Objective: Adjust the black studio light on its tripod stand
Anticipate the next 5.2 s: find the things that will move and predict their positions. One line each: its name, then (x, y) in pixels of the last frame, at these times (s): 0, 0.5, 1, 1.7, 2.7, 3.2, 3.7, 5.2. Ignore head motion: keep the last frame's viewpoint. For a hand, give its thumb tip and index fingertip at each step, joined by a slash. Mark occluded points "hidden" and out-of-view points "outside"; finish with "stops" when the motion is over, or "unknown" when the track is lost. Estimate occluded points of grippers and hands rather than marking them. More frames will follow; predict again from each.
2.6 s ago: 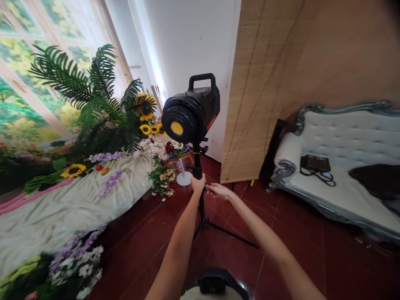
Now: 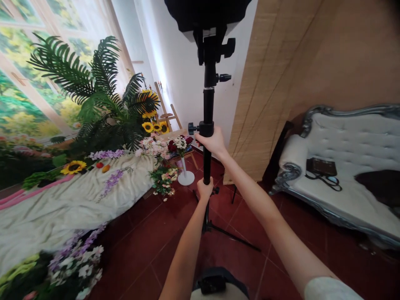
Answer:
black LED studio light on tripod stand: (209, 104) (207, 106) (206, 105) (205, 109) (207, 116) (193, 237) hidden hidden
right hand: (195, 132)/(198, 130) (222, 192)/(217, 187) (218, 187)/(219, 185) (217, 191)/(218, 188) (220, 187)/(216, 191) unknown

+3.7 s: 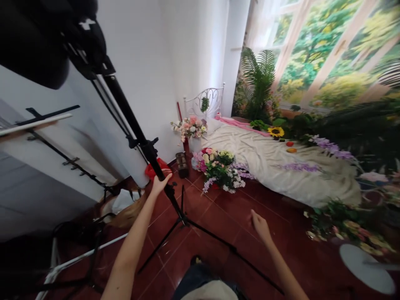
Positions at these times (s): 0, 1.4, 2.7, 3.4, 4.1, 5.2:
black dome reflector lamp on tripod stand: (134, 127) (139, 123) (139, 126) (137, 126) (127, 115) (141, 142)
left hand: (171, 174)/(170, 175) (167, 179)/(166, 183) (167, 179)/(165, 183) (167, 179)/(166, 183) (165, 178)/(165, 179) (168, 188)/(166, 184)
right hand: (253, 213)/(249, 221) (171, 188)/(168, 185) (173, 187)/(171, 182) (172, 186)/(171, 187) (131, 148)/(140, 135) (153, 181)/(160, 171)

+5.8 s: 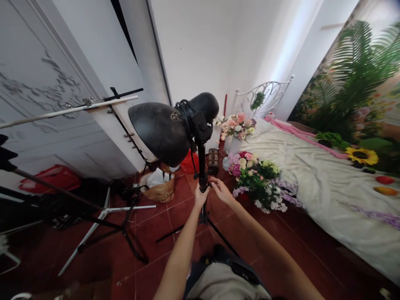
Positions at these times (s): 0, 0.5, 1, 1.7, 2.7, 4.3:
right hand: (211, 186)/(210, 179) (211, 186)/(210, 185) (209, 181)/(209, 183) (213, 186)/(209, 184) (214, 192)/(211, 200) unknown

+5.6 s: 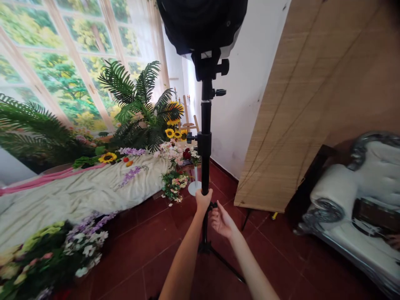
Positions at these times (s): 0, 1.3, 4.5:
black LED studio light on tripod stand: (206, 117) (207, 115) (205, 152)
left hand: (211, 189)/(209, 194) (210, 189)/(207, 194) (214, 200)/(209, 192)
right hand: (217, 202)/(216, 210) (213, 203)/(217, 210) (199, 190)/(202, 184)

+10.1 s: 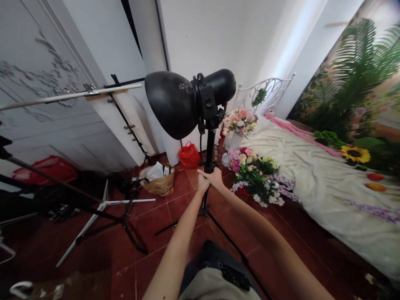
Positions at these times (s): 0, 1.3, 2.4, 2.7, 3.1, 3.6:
black dome reflector lamp on tripod stand: (211, 125) (217, 109) (213, 111) stops
right hand: (201, 172)/(206, 171) (216, 149)/(217, 139) (214, 173)/(212, 176) (214, 172)/(213, 172) (217, 179)/(214, 174) (214, 172)/(214, 176)

